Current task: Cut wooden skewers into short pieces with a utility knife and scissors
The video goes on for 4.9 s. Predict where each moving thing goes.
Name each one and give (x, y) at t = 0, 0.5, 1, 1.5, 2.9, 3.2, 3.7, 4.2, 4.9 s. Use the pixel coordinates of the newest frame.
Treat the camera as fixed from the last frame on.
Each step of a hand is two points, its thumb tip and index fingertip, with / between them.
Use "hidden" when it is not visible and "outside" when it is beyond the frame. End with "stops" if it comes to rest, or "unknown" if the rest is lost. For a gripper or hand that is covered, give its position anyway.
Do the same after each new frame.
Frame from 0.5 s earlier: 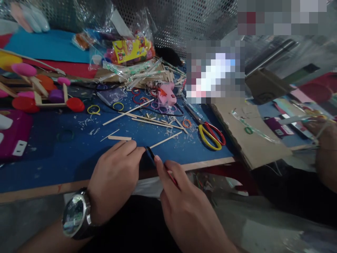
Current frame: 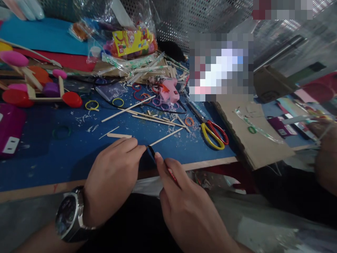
red and black utility knife: (166, 167) (165, 163) (161, 156) (167, 164) (171, 172) (175, 175) (170, 166) (165, 163) (162, 163)
left hand: (139, 151)/(145, 156) (139, 151)/(145, 155) (140, 150)/(147, 151) (141, 151)/(148, 150) (140, 151)/(149, 149) (142, 152)/(149, 148) (144, 161)/(150, 146) (145, 162)/(150, 145) (146, 164)/(149, 146)
right hand: (168, 186)/(151, 156) (170, 179)/(153, 153) (168, 170)/(152, 145) (176, 184)/(157, 156) (183, 192)/(163, 163) (187, 191)/(170, 159) (179, 179)/(165, 152) (175, 178)/(160, 150) (171, 176)/(157, 148)

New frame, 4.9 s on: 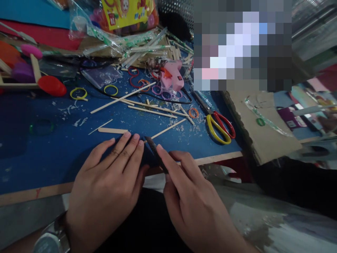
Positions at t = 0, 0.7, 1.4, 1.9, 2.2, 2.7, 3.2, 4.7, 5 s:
red and black utility knife: (161, 162) (158, 160) (152, 153) (152, 156) (149, 150) (156, 156) (151, 152) (151, 147) (150, 145)
left hand: (142, 164)/(146, 142) (142, 168)/(144, 143) (137, 170)/(141, 140) (132, 169)/(139, 139) (130, 168)/(139, 140) (132, 168)/(140, 141) (131, 170)/(139, 140) (133, 168)/(141, 138) (132, 167)/(140, 137)
right hand: (171, 176)/(155, 145) (169, 174)/(154, 144) (166, 177)/(152, 146) (166, 183)/(152, 153) (164, 176)/(148, 148) (168, 183)/(153, 153) (163, 178)/(151, 151) (164, 174)/(151, 146) (164, 171)/(149, 144)

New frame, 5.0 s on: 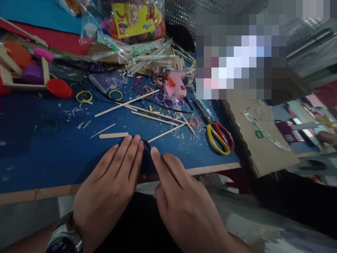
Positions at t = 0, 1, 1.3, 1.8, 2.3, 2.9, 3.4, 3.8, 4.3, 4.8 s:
red and black utility knife: (152, 152) (183, 171) (214, 136) (172, 86) (158, 95) (161, 96) stops
long wooden skewer: (164, 134) (165, 133) (157, 138) (156, 137) (209, 120) (196, 82) (198, 82) (190, 77) (190, 88) (192, 90)
left hand: (133, 172)/(142, 143) (141, 179)/(142, 145) (140, 158)/(139, 139) (125, 144)/(126, 146) (119, 106)/(122, 123) (137, 90)/(144, 100) (143, 109)/(153, 120) (137, 102)/(148, 121) (143, 110)/(149, 128) (144, 110)/(138, 132)
right hand: (164, 179)/(151, 150) (183, 173)/(168, 142) (211, 141)/(202, 115) (176, 90)/(162, 86) (157, 101)/(147, 94) (177, 59)/(171, 113) (156, 50)/(169, 117) (131, 53)/(155, 118) (149, 70)/(162, 125) (149, 76)/(168, 125)

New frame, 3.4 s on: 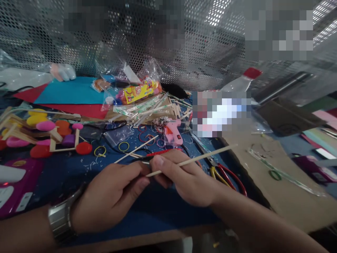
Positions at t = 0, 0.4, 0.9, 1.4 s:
long wooden skewer: (187, 162) (180, 160) (183, 164) (184, 167)
left hand: (149, 179)/(157, 184) (144, 175)/(153, 187) (149, 180)/(155, 192) (149, 181)/(145, 200)
right hand: (154, 155)/(169, 189) (139, 156)/(158, 188) (151, 158)/(165, 192) (152, 159)/(169, 195)

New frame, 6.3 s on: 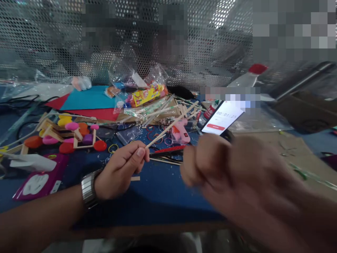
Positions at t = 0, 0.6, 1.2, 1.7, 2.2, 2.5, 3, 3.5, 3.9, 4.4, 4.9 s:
long wooden skewer: (170, 126) (190, 156) (190, 158) (190, 161) (194, 159) (197, 162) (188, 156) (187, 151) (188, 150) (191, 152) (190, 145)
left hand: (146, 147)/(146, 163) (160, 166)/(161, 184) (160, 168)/(161, 185) (164, 172)/(155, 194) (161, 169)/(159, 189) (161, 172)/(161, 188) (156, 168)/(156, 183) (157, 166)/(156, 177) (156, 164)/(155, 173) (156, 165)/(158, 177) (149, 158)/(152, 172)

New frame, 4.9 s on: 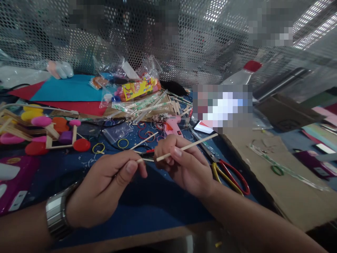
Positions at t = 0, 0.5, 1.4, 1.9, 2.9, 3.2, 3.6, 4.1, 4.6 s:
long wooden skewer: (187, 147) (179, 173) hidden hidden hidden hidden hidden hidden hidden
short wooden skewer piece: (139, 161) (138, 163) (141, 135) (132, 129) (126, 130) (129, 132) (129, 133) (130, 133) (132, 134)
scissors with yellow and red handles: (221, 165) (221, 165) (221, 165) (223, 165) (181, 158) (183, 163) (180, 165) (180, 165) (177, 166)
left hand: (138, 162)/(141, 178) (140, 159)/(142, 184) (141, 149)/(141, 169) (136, 142)/(133, 160) (126, 141)/(123, 169) (126, 144)/(121, 173) (130, 146)/(124, 172) (131, 147)/(124, 173) (133, 146)/(124, 174)
right hand: (170, 148)/(171, 164) (161, 140)/(145, 127) (224, 162)/(226, 160) (228, 178)/(232, 169) (199, 195)/(160, 137) (218, 205)/(161, 146) (211, 205)/(159, 150) (205, 201)/(157, 150) (191, 194)/(155, 153)

